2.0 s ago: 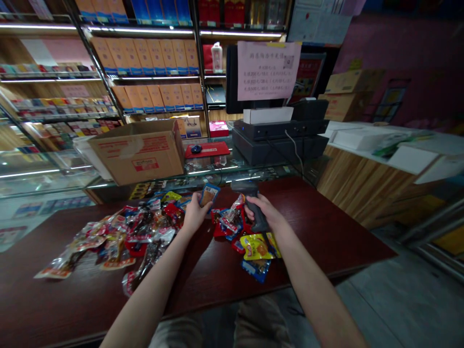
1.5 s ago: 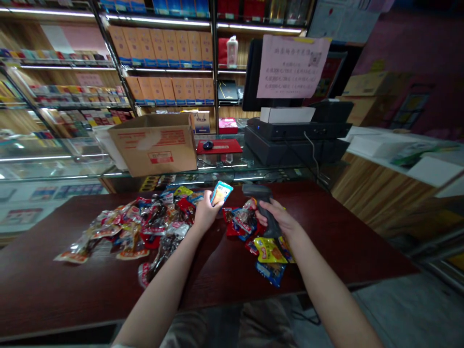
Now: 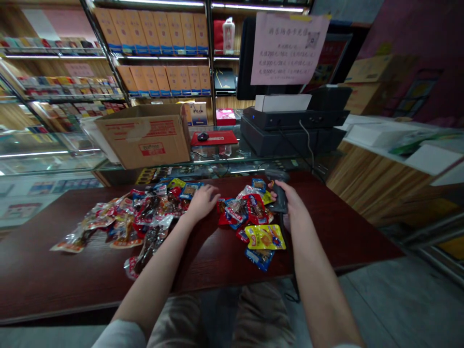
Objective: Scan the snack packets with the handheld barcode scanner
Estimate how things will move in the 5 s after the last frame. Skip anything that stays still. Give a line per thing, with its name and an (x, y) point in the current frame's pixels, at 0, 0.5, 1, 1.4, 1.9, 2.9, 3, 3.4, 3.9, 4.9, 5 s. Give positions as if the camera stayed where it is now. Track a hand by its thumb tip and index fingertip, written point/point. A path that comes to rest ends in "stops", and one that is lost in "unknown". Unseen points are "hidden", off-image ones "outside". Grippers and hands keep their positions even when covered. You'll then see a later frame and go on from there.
handheld barcode scanner: (279, 191) (275, 194) (274, 194) (259, 195) (257, 197) (259, 197) (259, 196) (277, 194) (281, 192) (272, 192) (267, 194)
red snack packet: (223, 217) (220, 208) (214, 207) (212, 185) (217, 188) (196, 182) (189, 190) (186, 194) (183, 200) stops
clear packet of dark snack: (236, 208) (236, 208) (236, 208) (236, 208) (236, 208) (236, 208) (236, 208) (236, 208) (235, 208) (219, 182) (221, 184)
left hand: (216, 197)/(217, 192) (224, 203)/(214, 202) (216, 204)/(213, 200) (217, 191)/(212, 182) (219, 194)/(217, 183) (198, 190)/(193, 179) (190, 190)/(185, 181) (199, 197)/(195, 190) (236, 208)/(229, 202) (217, 200)/(213, 184) (216, 201)/(216, 184)
right hand: (272, 180)/(271, 184) (268, 183)/(265, 187) (266, 183)/(264, 187) (253, 189)/(251, 192) (249, 191)/(247, 196) (251, 192)/(249, 196) (252, 191)/(251, 194) (271, 182)/(267, 184) (275, 181)/(272, 185) (266, 183)/(263, 186) (261, 185)/(259, 188)

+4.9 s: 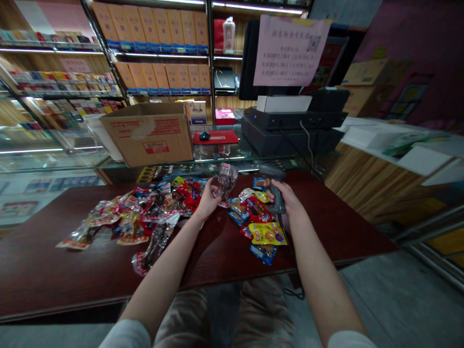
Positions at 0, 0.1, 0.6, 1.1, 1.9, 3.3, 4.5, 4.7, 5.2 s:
handheld barcode scanner: (276, 190) (271, 192) (263, 196) (272, 194) (300, 222) (260, 227) (304, 235) (311, 231) (309, 229)
clear packet of dark snack: (225, 181) (226, 182) (229, 182) (215, 180) (210, 183) stops
blue snack packet: (238, 206) (238, 206) (238, 206) (238, 206) (238, 206) (225, 200) (203, 203) (202, 204) (199, 206)
left hand: (221, 198)/(217, 182) (220, 199)/(220, 183) (224, 198)/(227, 188) (210, 194)/(211, 182) (227, 198)/(222, 189) (230, 200)/(222, 182) (206, 191)/(205, 179) (207, 196)/(210, 193) (255, 209)/(254, 197)
right hand: (271, 181)/(267, 185) (267, 183)/(263, 186) (256, 189)/(255, 189) (266, 183)/(263, 184) (294, 214)/(289, 216) (254, 221)/(253, 221) (296, 227)/(291, 229) (305, 225)/(302, 225) (308, 222)/(302, 221)

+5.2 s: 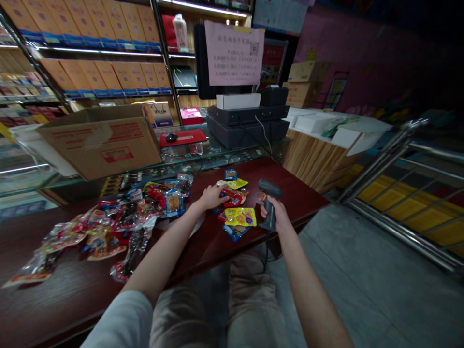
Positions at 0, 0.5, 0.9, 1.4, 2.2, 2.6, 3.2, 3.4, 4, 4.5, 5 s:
handheld barcode scanner: (270, 202) (266, 202) (233, 204) (235, 204) (267, 201) (268, 203) (258, 205) (244, 206) (234, 210) (257, 199) (267, 198)
red snack packet: (230, 195) (211, 186) (204, 189) (205, 191) (159, 197) (163, 202) (163, 202) (163, 202) (163, 202) hidden hidden
blue snack packet: (209, 206) (209, 206) (209, 206) (209, 206) (209, 206) (219, 202) (204, 189) (205, 190) (202, 187) (171, 188) (168, 195)
left hand: (228, 197)/(226, 187) (214, 191)/(206, 186) (208, 193)/(205, 186) (209, 194)/(207, 188) (184, 194)/(179, 189) (217, 201)/(209, 197) (209, 192)/(204, 184) (205, 193)/(204, 182) (201, 190)/(201, 179) (173, 190)/(168, 184) (196, 186)/(192, 179)
right hand: (267, 196)/(265, 197) (261, 197)/(258, 198) (226, 199)/(225, 200) (230, 200)/(228, 202) (265, 197)/(262, 197) (266, 196)/(263, 197) (253, 199)/(249, 201) (239, 200)/(235, 204) (225, 206)/(228, 211) (251, 194)/(250, 198) (264, 193)/(262, 194)

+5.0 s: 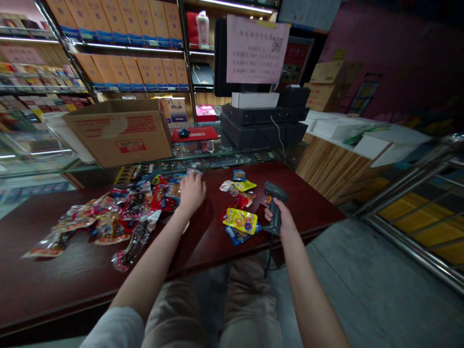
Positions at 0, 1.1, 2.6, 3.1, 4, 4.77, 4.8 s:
handheld barcode scanner: (276, 204) (266, 207) (276, 205) (276, 206) (277, 205) (244, 219) (244, 219)
clear orange-edged snack packet: (231, 189) (205, 190) (181, 192) (188, 200) stops
small yellow snack packet: (245, 185) (245, 185) (245, 185) (245, 185) (236, 177) (219, 196) (219, 196)
left hand: (202, 183)/(200, 176) (203, 177)/(205, 176) (184, 186)/(184, 178) (192, 189)/(193, 185) (231, 182)/(229, 179) (216, 192)/(219, 192) (216, 192)/(219, 192)
right hand: (273, 198)/(270, 199) (262, 201)/(258, 204) (272, 199)/(271, 200) (274, 199)/(272, 202) (276, 200)/(272, 201) (237, 213)/(238, 216) (237, 213)/(238, 217)

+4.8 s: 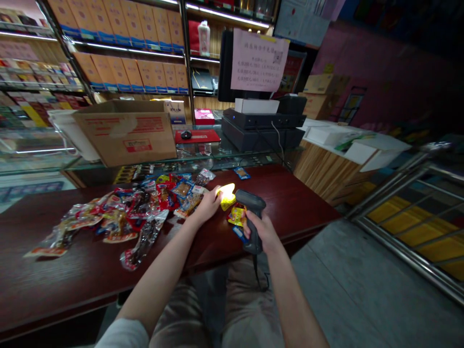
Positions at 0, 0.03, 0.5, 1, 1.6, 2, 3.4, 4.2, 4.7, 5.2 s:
handheld barcode scanner: (252, 217) (252, 217) (266, 211) (279, 202) (282, 204) (282, 204) (274, 208) (282, 210) (271, 220) (271, 221)
small yellow snack packet: (227, 195) (227, 195) (196, 191) (193, 195) stops
blue snack packet: (241, 174) (241, 174) (241, 174) (241, 174) (242, 173) (236, 173) (187, 182) (181, 193) stops
large yellow snack packet: (237, 217) (237, 217) (237, 217) (237, 217) (237, 217) (237, 217) (237, 217) (231, 202) (228, 199) (224, 184)
left hand: (223, 192)/(225, 192) (223, 192)/(225, 192) (196, 183)/(191, 183) (196, 192)/(195, 189) (247, 171)/(235, 171) (241, 176)/(236, 169) (190, 190)/(183, 178) (229, 204)/(226, 200) (215, 199)/(221, 203) (225, 196)/(219, 186)
right hand: (246, 210)/(246, 214) (246, 210)/(246, 215) (260, 205)/(258, 207) (277, 197)/(275, 199) (282, 197)/(276, 199) (280, 197)/(275, 199) (269, 201)/(268, 203) (280, 203)/(276, 206) (266, 216)/(263, 214) (267, 216)/(264, 214)

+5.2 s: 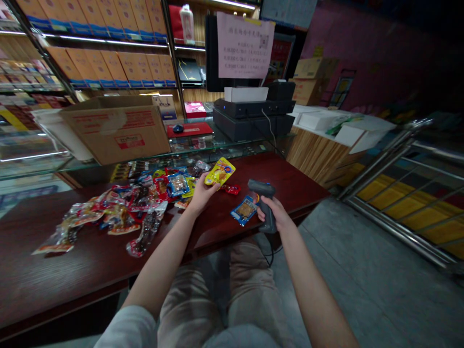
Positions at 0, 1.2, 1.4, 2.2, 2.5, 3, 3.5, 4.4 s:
handheld barcode scanner: (265, 202) (262, 199) (260, 198) (250, 199) (253, 198) (272, 189) stops
large yellow snack packet: (220, 172) (216, 186) (207, 186) (212, 187) (212, 187) (184, 184) (179, 188) (179, 188)
left hand: (221, 183)/(215, 174) (216, 179)/(215, 177) (206, 173)/(215, 177) (209, 178)/(218, 177) (211, 179)/(218, 176) (196, 182)/(181, 172) (220, 183)/(219, 181) (233, 189)/(232, 184)
right hand: (261, 197)/(258, 196) (260, 194)/(256, 195) (258, 194)/(254, 195) (244, 196)/(244, 197) (248, 195)/(247, 196) (269, 184)/(268, 185) stops

